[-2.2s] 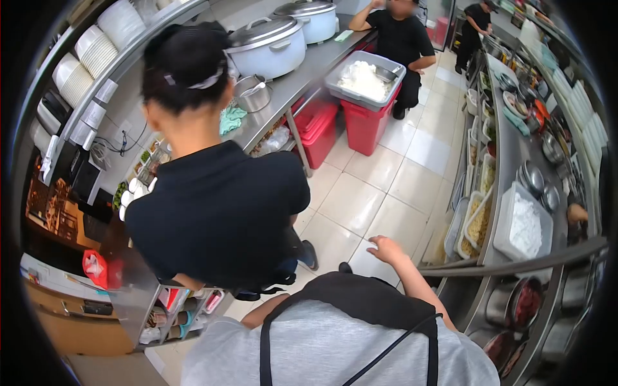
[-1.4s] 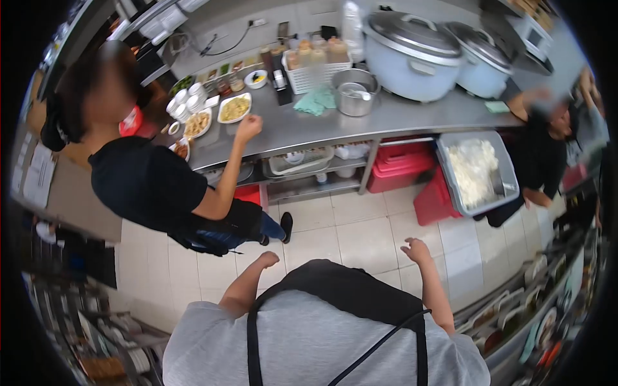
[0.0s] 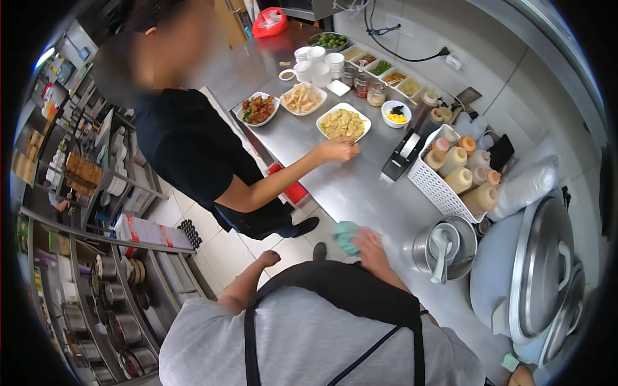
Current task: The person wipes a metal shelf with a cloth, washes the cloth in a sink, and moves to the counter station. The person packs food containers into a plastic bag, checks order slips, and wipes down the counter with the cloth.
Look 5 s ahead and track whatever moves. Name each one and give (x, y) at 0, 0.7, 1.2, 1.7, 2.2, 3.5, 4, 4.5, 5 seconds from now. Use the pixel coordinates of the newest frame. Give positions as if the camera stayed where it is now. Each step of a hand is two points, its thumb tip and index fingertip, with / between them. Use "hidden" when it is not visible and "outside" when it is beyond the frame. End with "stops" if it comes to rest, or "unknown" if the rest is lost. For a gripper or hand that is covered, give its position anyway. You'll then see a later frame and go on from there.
green cleaning cloth: (348, 236) (344, 210) (376, 201) (403, 206) (404, 201) stops
square white plate of fried chicken: (258, 109) (258, 109) (258, 109) (258, 109) (258, 109) (301, 141) (325, 154) stops
left hand: (279, 258)/(278, 259) (275, 247)/(272, 249) (278, 251)/(278, 243) (289, 242)/(286, 239) (276, 157)/(280, 159) (287, 157)/(291, 151) (309, 170)/(313, 164) (312, 172)/(317, 166) (314, 172)/(319, 166)
right hand: (363, 250)/(355, 237) (330, 221)/(327, 203) (352, 198)/(354, 181) (389, 199)/(396, 185) (392, 204)/(404, 185) (481, 261)/(483, 260) (360, 160)/(359, 152) (326, 150)/(325, 146) (333, 137)/(331, 134)

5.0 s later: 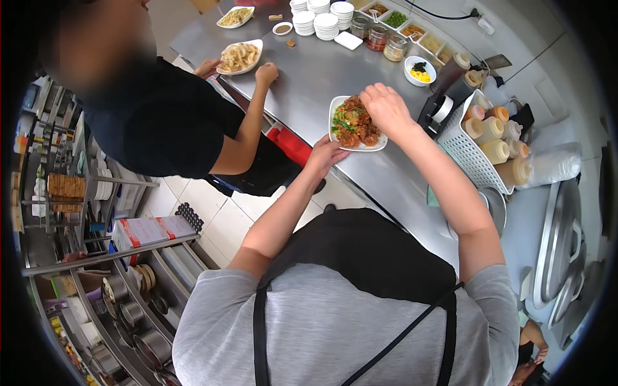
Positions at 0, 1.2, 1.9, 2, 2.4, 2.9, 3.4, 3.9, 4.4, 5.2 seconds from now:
small metal tongs: hidden (391, 108) (390, 107) (390, 106) (389, 106) (387, 114) hidden hidden hidden (428, 134)
right hand: (372, 105)/(369, 101) (401, 115)/(403, 107) (379, 118)/(379, 113) (383, 117)/(383, 113) (401, 110)/(401, 106) (399, 119)/(400, 114) (368, 113)/(366, 109) (378, 120)/(376, 113) (397, 85)/(399, 80) (434, 143)/(426, 136)

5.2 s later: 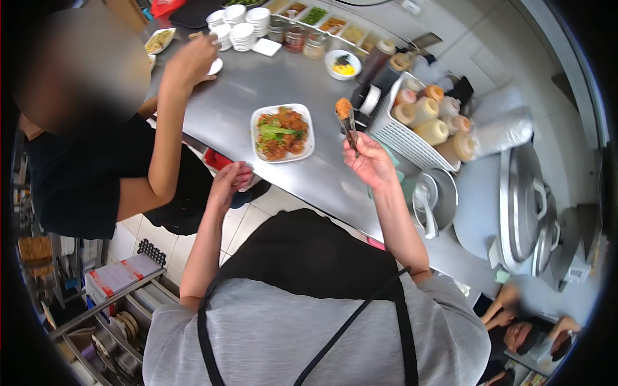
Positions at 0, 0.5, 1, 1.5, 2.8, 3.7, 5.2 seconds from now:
green cleaning cloth: (390, 162) (390, 162) (390, 162) (390, 162) (339, 181) (363, 167) (287, 109)
square white plate of fried chicken: (283, 133) (283, 133) (283, 133) (281, 131) (292, 146) (301, 162) (247, 211)
small metal tongs: (351, 132) (352, 174) (329, 162) (443, 213) hidden hidden hidden
piece of fried chicken: (343, 107) (322, 164) hidden hidden hidden hidden hidden
left hand: (236, 163)/(244, 165) (246, 169)/(253, 170) (255, 175)/(261, 176) (266, 158)/(269, 151) (273, 169)/(274, 159) (273, 157)/(279, 148) (224, 235)/(221, 217)
right hand: (358, 140)/(349, 135) (358, 178)/(357, 172) (335, 172)/(337, 162) (449, 213)/(457, 214) (350, 171)/(336, 170) (340, 139)/(340, 138) (261, 110)/(251, 100)

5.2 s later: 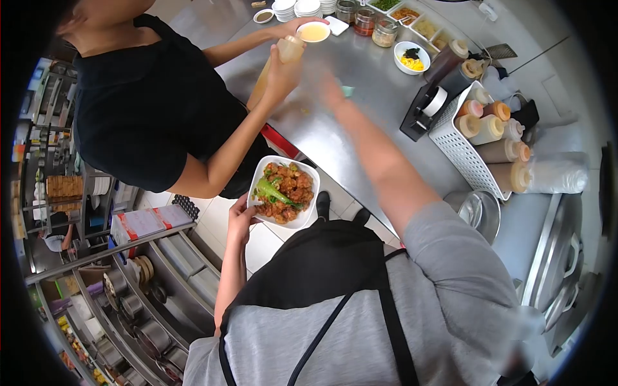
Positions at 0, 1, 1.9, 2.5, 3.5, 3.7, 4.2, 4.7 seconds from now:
green cleaning cloth: (346, 93) (404, 158) (373, 187) (411, 186) (303, 116) (339, 160) (428, 257) (411, 225)
square white plate of fried chicken: (284, 191) (347, 167) (399, 158) (316, 79) (280, 52) stops
left hand: (256, 210)/(257, 191) (311, 166)/(319, 156) (362, 159)/(370, 149) (295, 99)/(293, 92) (298, 175)/(304, 171) (324, 165)/(330, 162) (381, 171)/(386, 172) (371, 171)/(376, 173)
right hand: (318, 89)/(309, 77) (416, 170)/(412, 159) (399, 162)/(387, 146) (399, 201)/(414, 181) (308, 141)/(299, 121) (342, 180)/(338, 159) (414, 268)/(424, 257) (401, 247)/(415, 231)

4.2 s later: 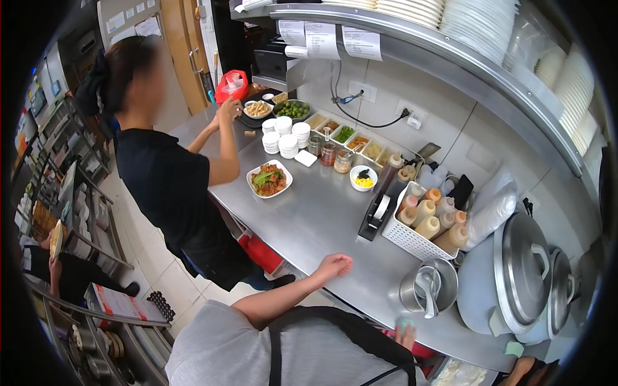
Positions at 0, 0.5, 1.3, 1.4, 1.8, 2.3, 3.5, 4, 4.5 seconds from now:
green cleaning cloth: (404, 326) (379, 299) (313, 275) (318, 272) (387, 270) (387, 269) hidden (384, 268) (386, 269)
left hand: (347, 260)/(351, 261) (340, 262)/(344, 263) (309, 259)/(312, 259) (313, 256)/(314, 255) (308, 264)/(297, 242) (305, 268)/(295, 244) (305, 268)/(294, 244) (305, 267)/(295, 244) (265, 200)/(260, 200)
right hand: (393, 338)/(399, 325) (375, 316)/(383, 301) (310, 282)/(311, 264) (321, 278)/(322, 263) (382, 269)/(392, 257) (383, 268)/(392, 255) unknown

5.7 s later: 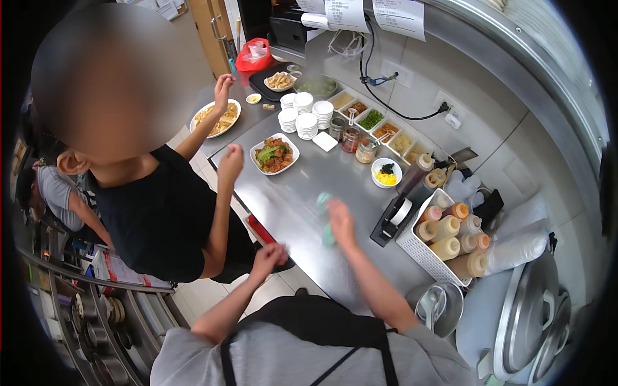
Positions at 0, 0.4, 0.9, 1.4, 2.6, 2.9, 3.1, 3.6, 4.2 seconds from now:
green cleaning cloth: (327, 218) (318, 182) (329, 267) (384, 280) (384, 275) (383, 274) hidden hidden hidden
left hand: (280, 248)/(284, 245) (261, 276)/(264, 274) (315, 267)/(321, 262) (334, 268)/(339, 258) stops
right hand: (333, 213)/(329, 207) (313, 198)/(314, 184) (332, 272)/(330, 260) (369, 291)/(386, 276) (370, 288)/(383, 272) (370, 287)/(383, 271) unknown

